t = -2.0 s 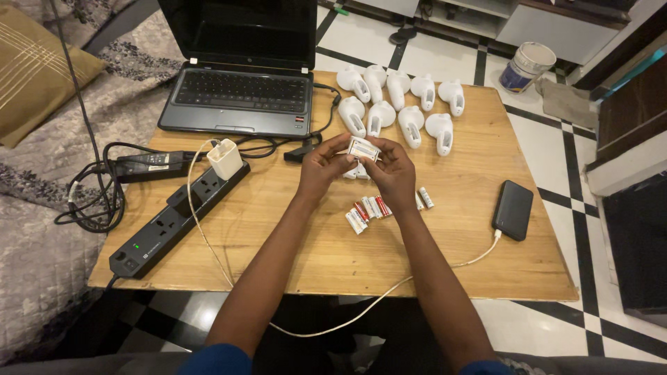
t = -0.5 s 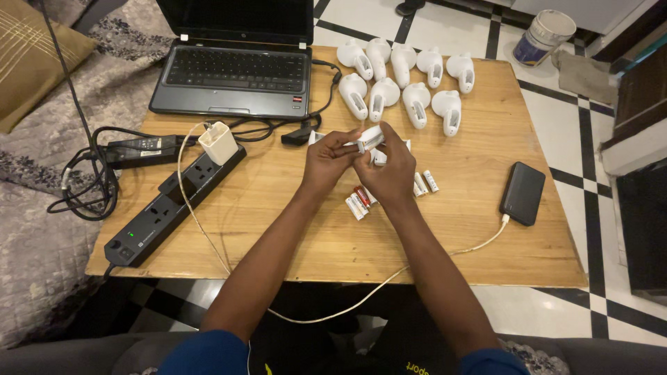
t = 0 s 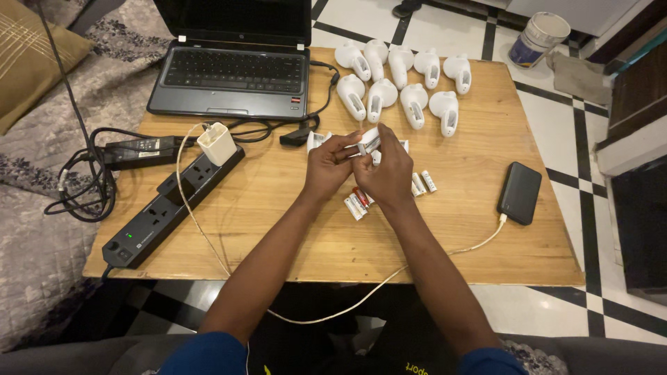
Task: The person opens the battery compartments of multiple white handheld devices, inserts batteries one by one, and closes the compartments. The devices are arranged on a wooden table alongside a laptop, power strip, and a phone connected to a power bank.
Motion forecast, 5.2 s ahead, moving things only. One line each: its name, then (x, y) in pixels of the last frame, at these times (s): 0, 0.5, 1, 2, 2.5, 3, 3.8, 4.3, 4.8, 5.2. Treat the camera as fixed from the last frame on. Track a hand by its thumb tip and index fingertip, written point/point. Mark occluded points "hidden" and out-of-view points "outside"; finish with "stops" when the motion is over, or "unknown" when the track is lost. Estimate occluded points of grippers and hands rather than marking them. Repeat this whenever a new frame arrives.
white plastic battery holder: (368, 141) (366, 139) (363, 133) (358, 130) (355, 130) (333, 122) (334, 134) (339, 140) (349, 151) (351, 151)
white AA battery: (370, 145) (369, 143) (365, 136) (361, 132) (384, 132) (356, 155) (327, 182) (307, 192) stops
white AA battery: (368, 136) (366, 135) (362, 129) (357, 126) (355, 128) (333, 121) (336, 133) (341, 140) (350, 151) (352, 151)
left hand: (362, 158)/(361, 136) (362, 155)/(359, 130) (355, 148)/(348, 130) (351, 145)/(342, 124) (345, 143)/(338, 120) (320, 129)/(316, 110) (319, 127)/(330, 115) (328, 130)/(339, 120) (341, 141)/(352, 130) (343, 142)/(354, 131)
right hand: (368, 154)/(381, 122) (367, 151)/(380, 120) (358, 146)/(375, 118) (369, 137)/(373, 120) (397, 127)/(391, 120) (359, 146)/(357, 141) (334, 177)/(335, 168) (342, 165)/(358, 138) (338, 172)/(358, 137) (338, 172)/(358, 139)

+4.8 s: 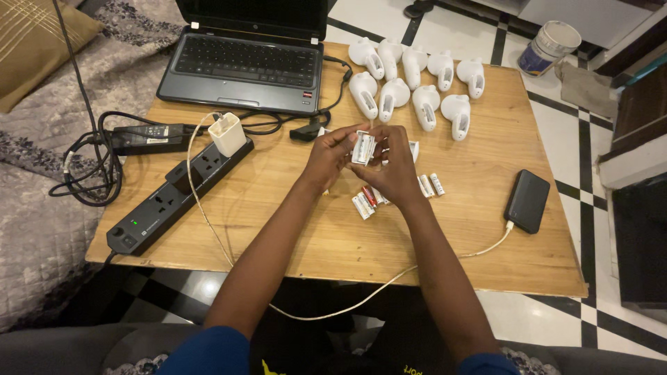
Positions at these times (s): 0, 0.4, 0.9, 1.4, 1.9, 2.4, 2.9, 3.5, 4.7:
white plastic battery holder: (363, 148) (364, 148) (371, 155) (370, 154) (364, 150) (336, 125) (332, 127) (334, 129) (360, 137)
white AA battery: (364, 148) (365, 148) (371, 156) (371, 154) (366, 150) (361, 159) (346, 182) (352, 179) (352, 179)
left hand: (355, 137)/(366, 127) (357, 138)/(368, 128) (366, 144)/(375, 136) (366, 144)/(375, 136) (360, 139)/(368, 131) (322, 113)/(334, 107) (318, 114)/(332, 108) (320, 116)/(334, 109) (349, 132)/(355, 121)
right hand: (351, 168)/(374, 135) (351, 169)/(374, 136) (355, 172)/(383, 144) (355, 172)/(386, 145) (368, 147)/(382, 140) (365, 147)/(367, 143) (340, 171)/(341, 165) (347, 162)/(349, 155) (372, 145)/(374, 135)

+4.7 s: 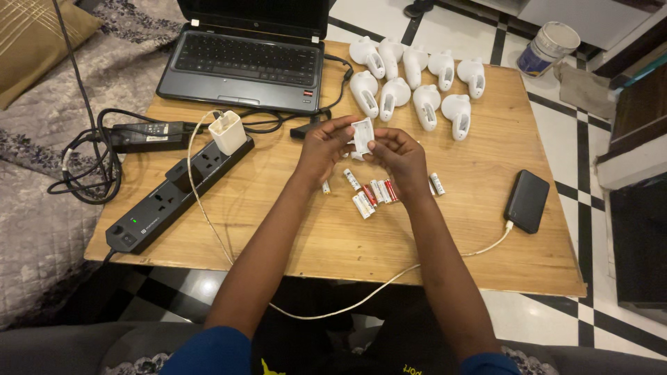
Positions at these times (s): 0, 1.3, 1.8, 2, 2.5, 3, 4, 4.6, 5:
white plastic battery holder: (362, 135) (432, 150) (428, 151) (427, 151) (427, 151) (425, 152) hidden hidden (427, 153)
left hand: (350, 131)/(357, 119) (322, 112)/(345, 103) (325, 113)/(347, 105) (325, 112)/(348, 104) (323, 112)/(347, 104) (322, 110)/(346, 102) (322, 112)/(346, 104) (318, 111)/(347, 106) (320, 114)/(342, 101)
right hand: (374, 144)/(376, 134) (435, 148)/(445, 151) (432, 150)/(441, 151) (430, 150)/(443, 149) (427, 155)/(444, 145) (430, 144)/(447, 138) (391, 168)/(406, 128) (400, 154)/(421, 121) (426, 130)/(440, 110)

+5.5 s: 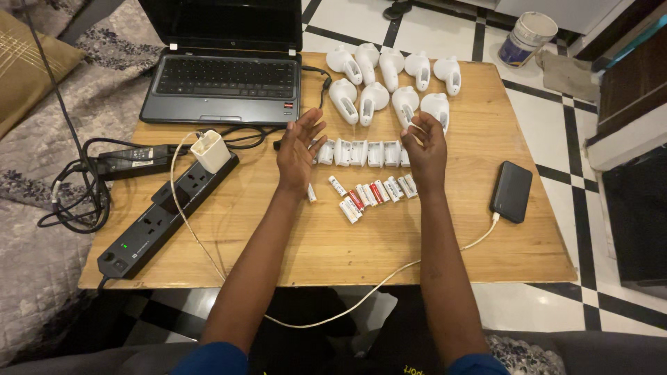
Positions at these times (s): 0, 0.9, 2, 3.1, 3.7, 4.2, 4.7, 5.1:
white handheld controller: (391, 67) (391, 67) (391, 67) (395, 58) (392, 62) (362, 112) (356, 116) (357, 116)
white battery cover: (391, 80) (391, 80) (391, 80) hidden (395, 80) (368, 133) (362, 145) (361, 145)
left hand: (290, 124)/(313, 111) (295, 126)/(316, 111) (326, 62)/(347, 56) (332, 48)/(352, 47) (329, 79)/(345, 69) (343, 121)/(343, 100) (349, 129)/(338, 97) (351, 130)/(339, 98)
right hand: (404, 133)/(418, 116) (401, 136)/(417, 113) (410, 82)/(407, 76) (384, 74)/(399, 73) (384, 87)/(406, 84) (361, 141)/(373, 124) (374, 144)/(367, 126) (366, 147)/(364, 128)

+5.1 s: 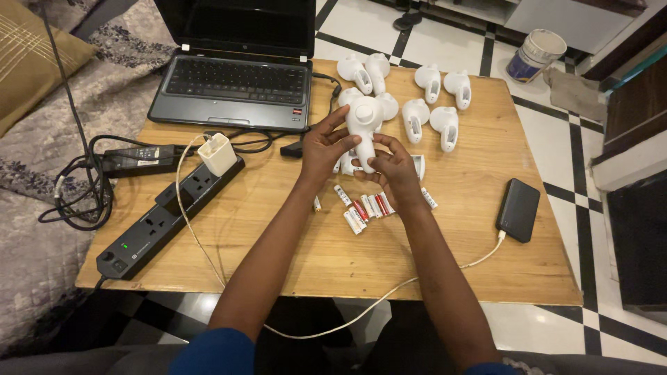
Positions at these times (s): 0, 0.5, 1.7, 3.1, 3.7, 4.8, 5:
white handheld controller: (365, 128) (365, 128) (367, 131) (349, 135) stops
left hand: (357, 141)/(346, 108) (356, 138)/(346, 109) (360, 141)/(352, 111) (339, 126)/(339, 103) (348, 135)/(341, 105) stops
right hand: (371, 158)/(370, 139) (374, 161)/(372, 138) (378, 161)/(376, 142) (359, 161)/(368, 141) (357, 162)/(367, 144) (363, 154)/(371, 138) (364, 153)/(371, 139)

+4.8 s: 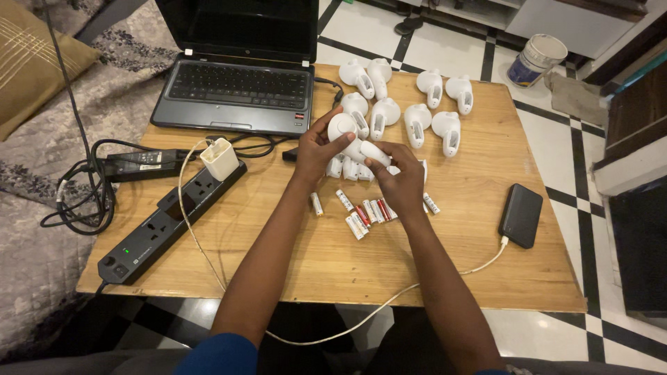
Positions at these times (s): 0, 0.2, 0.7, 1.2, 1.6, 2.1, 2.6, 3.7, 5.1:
white handheld controller: (352, 138) (352, 137) (351, 137) (359, 136) (358, 135) (337, 126) (332, 127) (352, 136) (416, 72)
white battery cover: (374, 153) (375, 153) (370, 156) (374, 156) (374, 155) (383, 155) (358, 187) stops
left hand: (352, 137)/(342, 108) (352, 137)/(342, 109) (350, 136)/(342, 109) (339, 127)/(348, 113) (358, 140)/(350, 112) (335, 126)/(326, 107) (329, 128)/(319, 108) (344, 135)/(344, 114) (352, 52)/(376, 52)
right hand: (366, 161)/(374, 145) (367, 160)/(375, 146) (359, 168)/(371, 149) (364, 164)/(378, 150) (364, 161)/(378, 151) (377, 162)/(384, 152) (356, 198)/(353, 182) (370, 167)/(363, 157) (422, 93)/(417, 91)

